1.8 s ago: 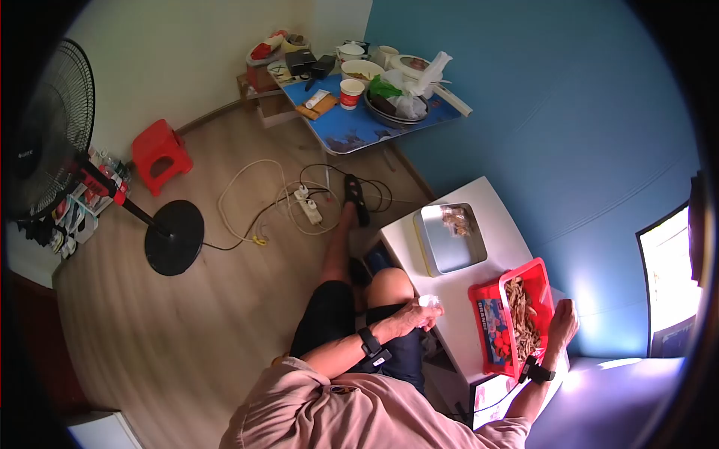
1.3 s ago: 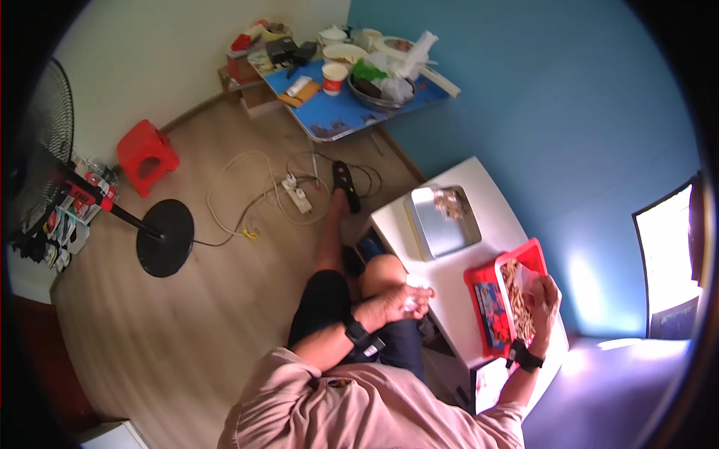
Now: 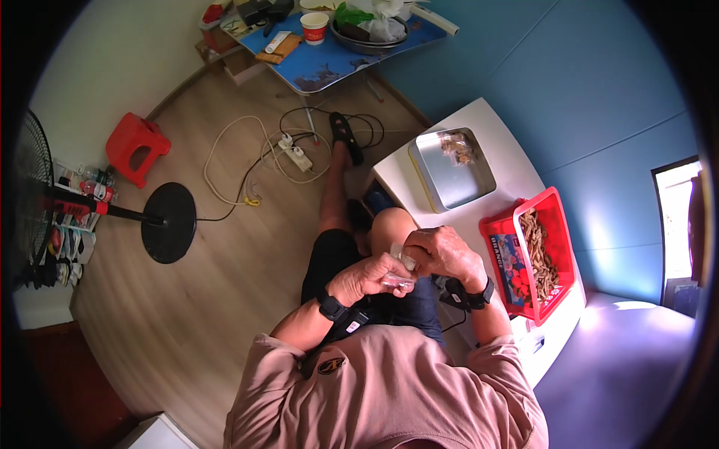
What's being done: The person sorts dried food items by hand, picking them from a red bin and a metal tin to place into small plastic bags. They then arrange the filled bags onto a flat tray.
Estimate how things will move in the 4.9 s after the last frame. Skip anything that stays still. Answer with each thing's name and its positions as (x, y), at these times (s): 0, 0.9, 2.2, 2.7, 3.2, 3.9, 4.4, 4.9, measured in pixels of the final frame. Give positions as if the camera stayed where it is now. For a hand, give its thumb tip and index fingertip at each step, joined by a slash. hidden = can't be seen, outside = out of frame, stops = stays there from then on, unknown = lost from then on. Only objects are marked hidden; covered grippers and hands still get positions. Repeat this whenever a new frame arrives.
bunch of empty small plastic bags: (398, 271) (380, 234) (383, 242) stops
small clear zip bag: hidden (463, 155) (556, 222) (546, 246) (543, 244) (551, 242) (550, 240) (537, 243)
left hand: (408, 273)/(412, 278) (382, 247)/(387, 242) (391, 254)/(395, 249) stops
right hand: (413, 255)/(412, 250) (462, 161)/(473, 154) (566, 231)/(560, 235) (553, 245)/(552, 250) (560, 243)/(559, 245) (553, 243)/(553, 245) (556, 244)/(556, 244) (543, 248)/(543, 251)

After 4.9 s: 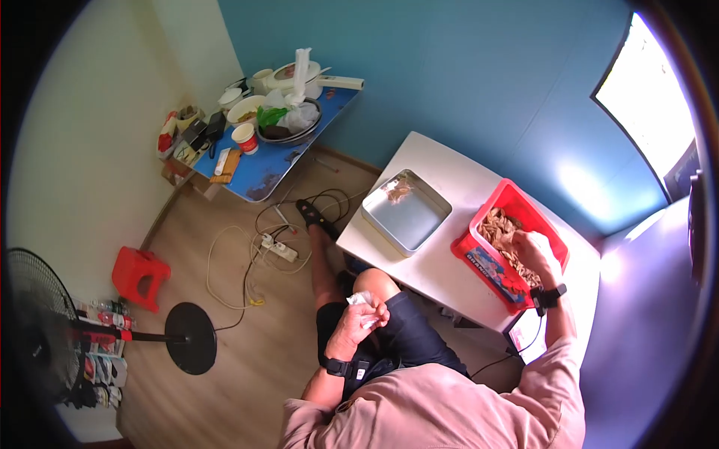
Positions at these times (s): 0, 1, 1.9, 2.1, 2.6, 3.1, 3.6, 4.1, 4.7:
rectangular metal tin: (407, 211) (407, 211) (407, 211) (407, 211) (407, 211) (396, 224) stops
bunch of empty small plastic bags: (362, 306) (363, 307) (378, 329) (377, 327) (381, 324) (336, 274) (347, 251) (356, 250) (354, 249)
small clear zip bag: (509, 240) (515, 230) (374, 317) (375, 316) (380, 314) hidden hidden hidden hidden
left hand: (373, 309)/(373, 308) (372, 309)/(373, 307) (379, 316)/(393, 321) (389, 329)/(396, 327) (392, 327)/(405, 324) (350, 271)/(347, 274) (368, 250)/(360, 253) (375, 249)/(371, 247) (374, 248)/(372, 247)
right hand: (517, 241)/(518, 243) (523, 227)/(524, 227) (387, 308)/(380, 303) (389, 309)/(381, 302) (395, 309)/(386, 297) (398, 273)/(402, 271) (415, 208)/(414, 199) (421, 187)/(415, 174) (425, 187)/(424, 185)

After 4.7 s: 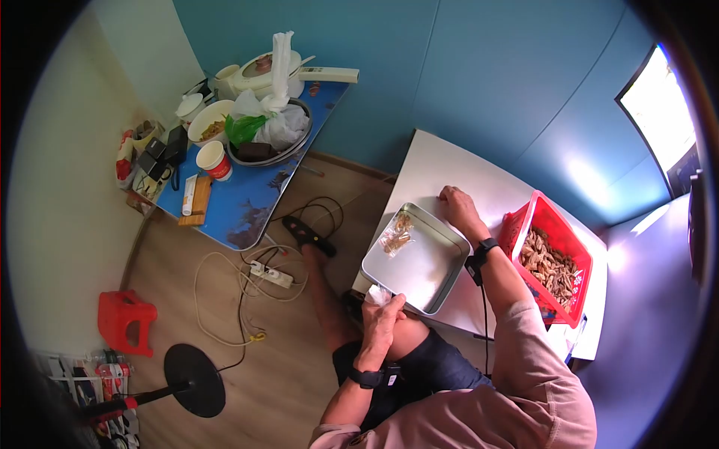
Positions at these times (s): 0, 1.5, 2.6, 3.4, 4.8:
rectangular metal tin: (416, 258) (441, 258) stops
bunch of empty small plastic bags: (377, 296) (369, 309) (388, 341) (443, 353) (553, 281)
small clear zip bag: (392, 242) (433, 252) (437, 305) (476, 347) (564, 293)
left hand: (402, 295)/(398, 291) (388, 307)/(388, 312) (406, 329)/(412, 331) (464, 349)/(465, 346) (565, 290)/(562, 288)
right hand: (444, 201)/(442, 198) (445, 250)/(445, 245) (446, 316)/(444, 300) (499, 342)/(484, 333) (573, 267)/(568, 266)

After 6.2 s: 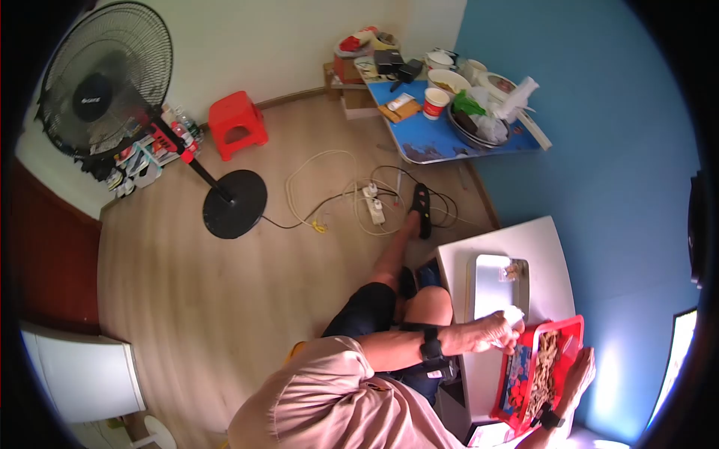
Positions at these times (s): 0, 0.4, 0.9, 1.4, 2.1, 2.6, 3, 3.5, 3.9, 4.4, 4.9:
bunch of empty small plastic bags: (511, 319) (477, 335) (433, 358) (432, 356) (425, 309) (428, 293) (443, 296) (419, 316) (421, 335) (428, 332) (448, 330)
small clear zip bag: (571, 349) (549, 362) (444, 345) (442, 347) hidden hidden hidden hidden hidden hidden hidden
small clear zip bag: (511, 272) (511, 272) (511, 272) (511, 272) (512, 270) (506, 273) (465, 302) (440, 327) (438, 341) (448, 347) (463, 354)
left hand: (507, 342)/(518, 331) (482, 333)/(496, 339) (447, 344)/(457, 355) (435, 370)/(448, 371) (422, 325)/(442, 319) (434, 310)/(442, 304) (462, 307)/(460, 309) (439, 329)/(438, 331) (440, 349)/(432, 347) (444, 351)/(439, 351) (458, 350)/(459, 344)
right hand: (580, 352)/(579, 356) (561, 363)/(556, 365) (452, 347)/(457, 342) (450, 346)/(454, 341) (511, 272)/(519, 266) (504, 275)/(508, 275) (465, 310)/(472, 305) (448, 335)/(459, 326) (438, 346)/(433, 347) (450, 359)/(450, 358) (478, 362)/(465, 361)

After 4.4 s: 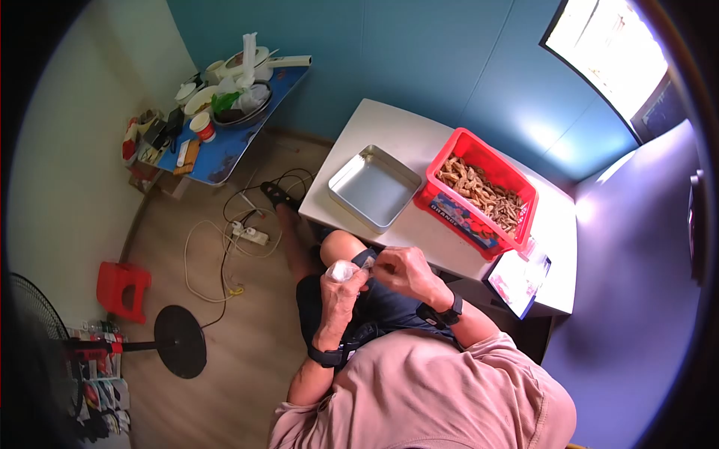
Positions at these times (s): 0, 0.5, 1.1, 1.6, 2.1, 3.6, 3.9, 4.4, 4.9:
bunch of empty small plastic bags: (340, 272) (351, 254) (429, 199) (437, 179) (381, 217) (381, 343) (395, 353) (398, 338) (389, 319)
small clear zip bag: (367, 264) (384, 256) (461, 201) (479, 161) (481, 155) (380, 334) (398, 346) hidden hidden
left hand: (367, 270)/(366, 273) (377, 257)/(372, 253) (451, 209)/(449, 199) (458, 185)/(458, 179) (402, 220)/(399, 214) (389, 351)/(405, 342) (402, 359)/(416, 347) (407, 342)/(415, 336) (389, 323)/(398, 328)
right hand: (379, 269)/(380, 269) (399, 247)/(393, 257) (474, 198)/(473, 202) (496, 158)/(497, 164) (492, 152)/(494, 150) (382, 340)/(376, 321) (399, 341)/(400, 333) (401, 330)/(403, 325) (449, 277)/(448, 262)

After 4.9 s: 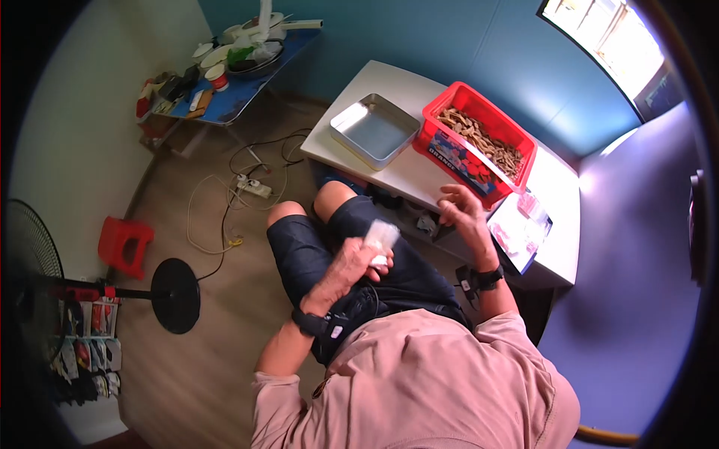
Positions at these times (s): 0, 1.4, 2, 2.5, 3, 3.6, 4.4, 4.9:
rectangular metal tin: (374, 131) (375, 124) (385, 124) (392, 123) (402, 124) (409, 132) stops
flat tray holding plastic bags: (519, 230) (519, 230) (519, 230) (519, 230) (523, 235) (514, 234) (533, 232) (533, 232)
bunch of empty small plastic bags: (380, 241) (376, 160) (387, 157) (392, 158) (400, 163) (436, 189) (519, 264) (524, 269)
left hand: (379, 243)/(389, 254) (367, 159)/(369, 161) (380, 158)/(381, 155) (387, 164)/(388, 162) (397, 165)/(402, 159) (437, 192)/(440, 185) (522, 265)/(518, 274) (524, 272)/(519, 279)
right hand: (443, 203)/(443, 191) (513, 180)/(513, 183) (512, 180)/(514, 180) (511, 178)/(511, 176) (537, 255)/(556, 249) (530, 267)/(532, 259) (524, 279)/(519, 272) (528, 274)/(526, 268)

